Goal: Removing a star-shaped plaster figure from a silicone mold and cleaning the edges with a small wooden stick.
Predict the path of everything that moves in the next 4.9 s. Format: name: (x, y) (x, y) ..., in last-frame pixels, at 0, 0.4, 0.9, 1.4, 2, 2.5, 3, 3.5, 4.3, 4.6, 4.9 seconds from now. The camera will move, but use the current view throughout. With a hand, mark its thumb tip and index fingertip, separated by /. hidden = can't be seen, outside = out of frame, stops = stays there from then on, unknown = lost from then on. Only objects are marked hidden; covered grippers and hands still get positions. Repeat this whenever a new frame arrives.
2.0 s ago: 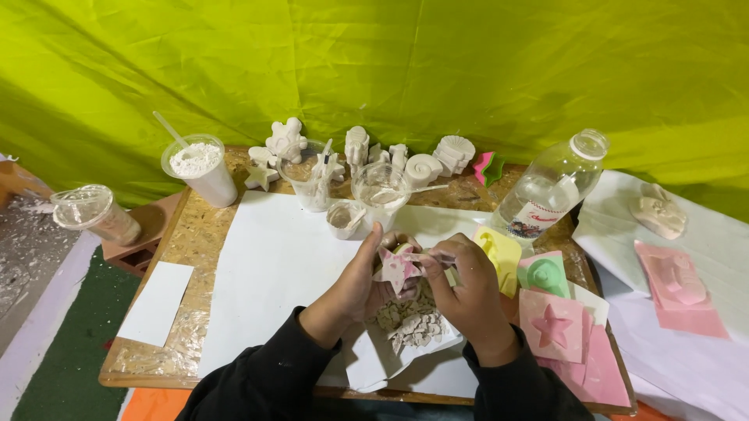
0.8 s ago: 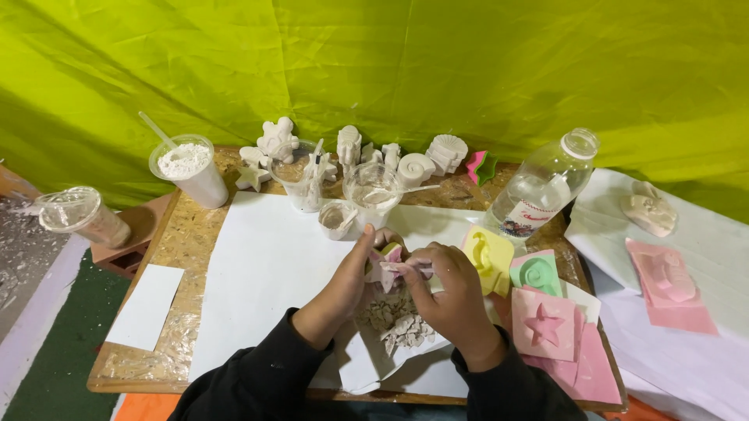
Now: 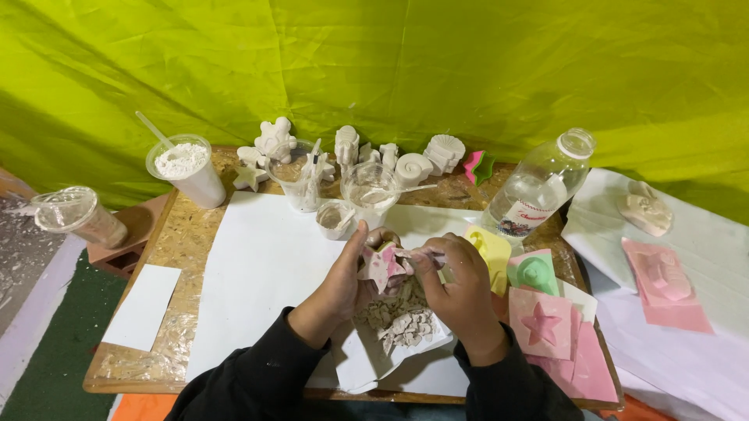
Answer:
pink-and-white plaster star: (382, 267) (381, 268) (378, 269) (383, 268) (385, 269) (387, 270) (390, 279) (392, 282) (386, 271) (386, 260) (390, 261)
small wooden stick: (415, 254) (415, 258) (405, 268) (415, 259) (402, 266) (404, 263) (415, 272) (416, 272) (413, 273) (407, 268) (418, 260)
left hand: (359, 221)/(396, 246) (359, 221)/(396, 246) (364, 222)/(400, 247) (363, 222)/(400, 251) (367, 222)/(405, 250) (368, 223)/(407, 250) (370, 217)/(418, 243) (384, 221)/(422, 243) (360, 222)/(404, 253) (373, 227)/(404, 244) (373, 231)/(400, 253)
right hand: (413, 255)/(417, 254) (415, 255)/(422, 254) (400, 264)/(405, 264) (409, 257)/(414, 255) (395, 266)/(402, 265) (397, 263)/(403, 259) (403, 268)/(402, 255) (407, 261)/(396, 257) (406, 268)/(395, 262) (395, 269)/(394, 250) (393, 265)/(400, 236)

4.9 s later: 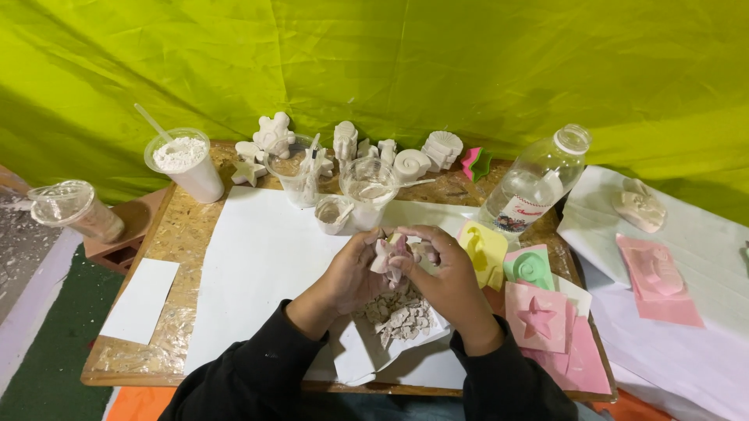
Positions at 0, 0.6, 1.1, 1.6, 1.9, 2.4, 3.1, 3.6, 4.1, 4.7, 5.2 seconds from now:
pink-and-white plaster star: (389, 256) (391, 242) (376, 245) (372, 242) (370, 238) (374, 241) (376, 245) (370, 251) (365, 253) (361, 251) (368, 249)
small wooden stick: (417, 255) (430, 228) (420, 239) (421, 245) (398, 253) (390, 257) (389, 266) (409, 248) (402, 257) (403, 255) (397, 244)
left hand: (372, 226)/(399, 248) (388, 227)/(399, 223) (367, 215)/(391, 228) (362, 212)/(384, 226) (358, 207)/(389, 230) (362, 210)/(392, 226) (367, 212)/(394, 231) (365, 217)/(395, 238) (366, 219)/(399, 248) (359, 216)/(391, 241) (355, 216)/(390, 234)
right hand: (392, 259)/(399, 231) (442, 232)/(437, 222) (423, 236)/(421, 237) (418, 243)/(421, 241) (398, 255)/(403, 250) (395, 257)/(397, 252) (389, 266)/(393, 260) (407, 248)/(413, 244) (402, 257)/(404, 252) (395, 254)/(399, 256) (407, 246)/(411, 253)

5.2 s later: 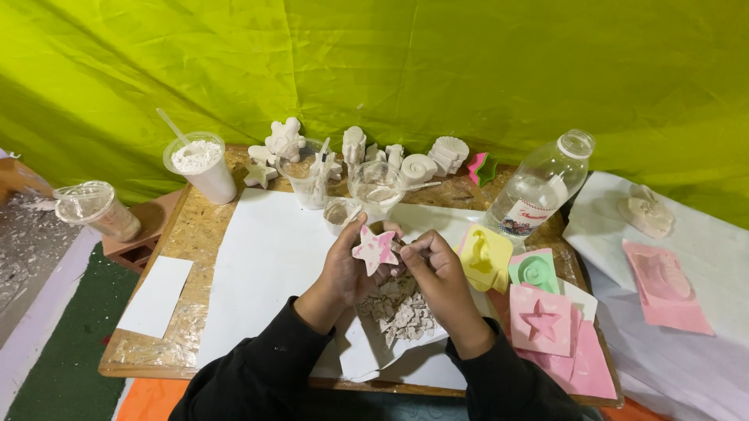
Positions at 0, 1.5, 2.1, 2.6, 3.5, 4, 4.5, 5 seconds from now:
pink-and-white plaster star: (374, 249) (383, 249) (391, 238) (391, 241) (394, 242) (391, 242) (398, 245) (399, 245)
small wooden stick: (404, 244) (414, 249) (433, 235) (414, 246) (409, 244) stops
left hand: (363, 216)/(397, 235) (367, 215)/(404, 224) (383, 218)/(411, 214) (379, 225)/(406, 222) (379, 230)/(406, 228) (374, 229)/(402, 228) (384, 234)/(409, 229) (385, 229)/(411, 229)
right hand: (413, 247)/(416, 253) (420, 242)/(411, 245) (441, 238)/(430, 226) (416, 240)/(412, 241) (418, 241)/(412, 244) (425, 238)/(420, 247) (417, 244)/(416, 253) (419, 243)/(419, 250)

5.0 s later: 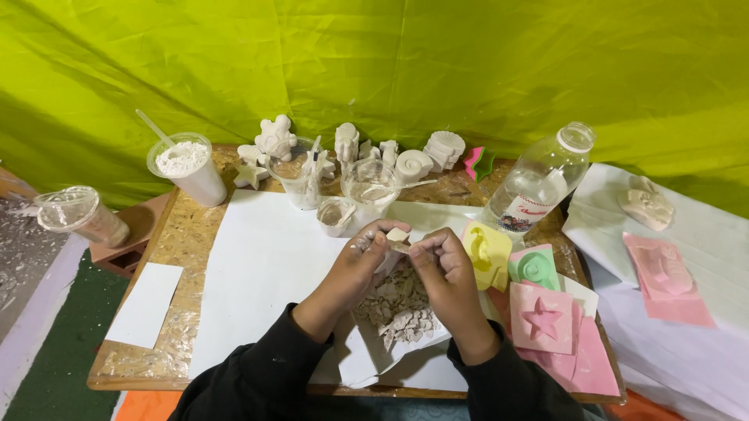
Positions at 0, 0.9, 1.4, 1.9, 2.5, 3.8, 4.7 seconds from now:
small wooden stick: (401, 248) (401, 250) (405, 249) (409, 251) (408, 248) (391, 258) (412, 245)
left hand: (380, 231)/(407, 229) (379, 236)/(407, 236) (381, 236)/(410, 234) (379, 231)/(409, 229) (382, 231)/(408, 230) (365, 222)/(403, 225) (366, 220)/(406, 230)
right hand: (414, 244)/(416, 251) (412, 247)/(418, 257) (420, 248)/(426, 256) (420, 248)/(427, 260) (419, 247)/(426, 259) (400, 262)/(406, 260) (415, 250)/(426, 247)

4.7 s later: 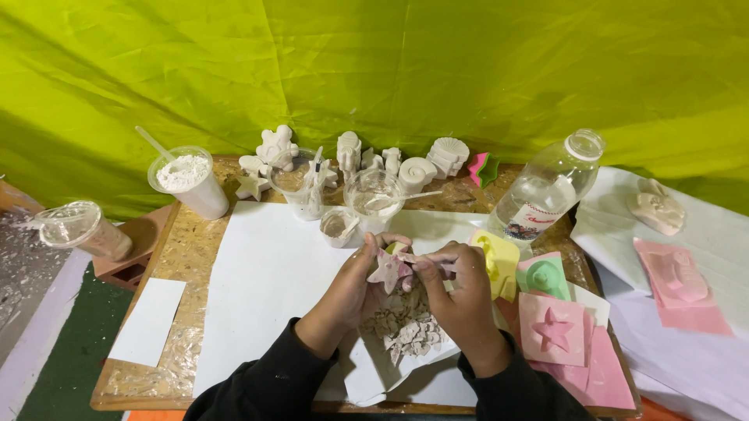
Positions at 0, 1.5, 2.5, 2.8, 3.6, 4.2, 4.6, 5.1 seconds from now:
pink-and-white plaster star: (390, 269) (373, 266) stops
small wooden stick: (418, 260) (403, 275) (414, 263) (411, 268) (409, 273) (424, 258) (402, 277) (403, 279)
left hand: (370, 234)/(411, 243) (364, 230)/(399, 250) stops
right hand: (421, 265)/(431, 261) (401, 275)/(412, 278) (411, 264)/(421, 266) (405, 269)/(416, 269) (399, 274)/(408, 273) (419, 262)/(427, 260) (394, 277)/(402, 277) (397, 279)/(409, 280)

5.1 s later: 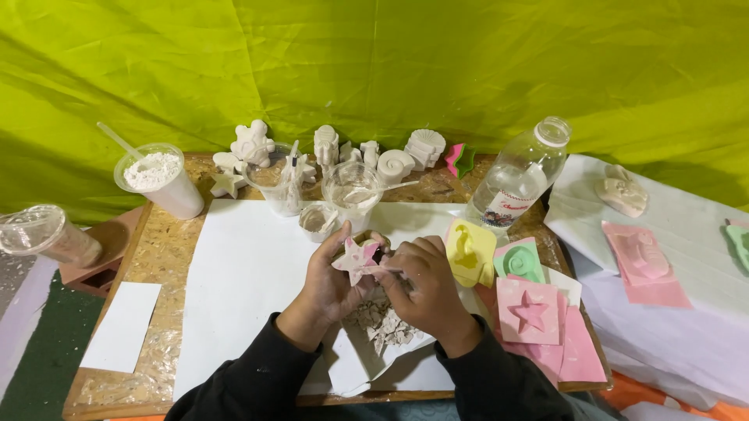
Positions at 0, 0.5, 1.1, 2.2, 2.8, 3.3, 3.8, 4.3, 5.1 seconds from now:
small wooden stick: (382, 269) (392, 255) (381, 265) (386, 264) (392, 254) (387, 263) (373, 275) (372, 281) (372, 285)
right hand: (376, 269)/(387, 270) (388, 259)/(397, 257) (375, 267)/(385, 264) (380, 265)/(388, 264) (391, 257)/(400, 256) (382, 263)/(392, 262) (373, 275)/(383, 274) (370, 281)/(380, 280) (372, 281)/(382, 281)

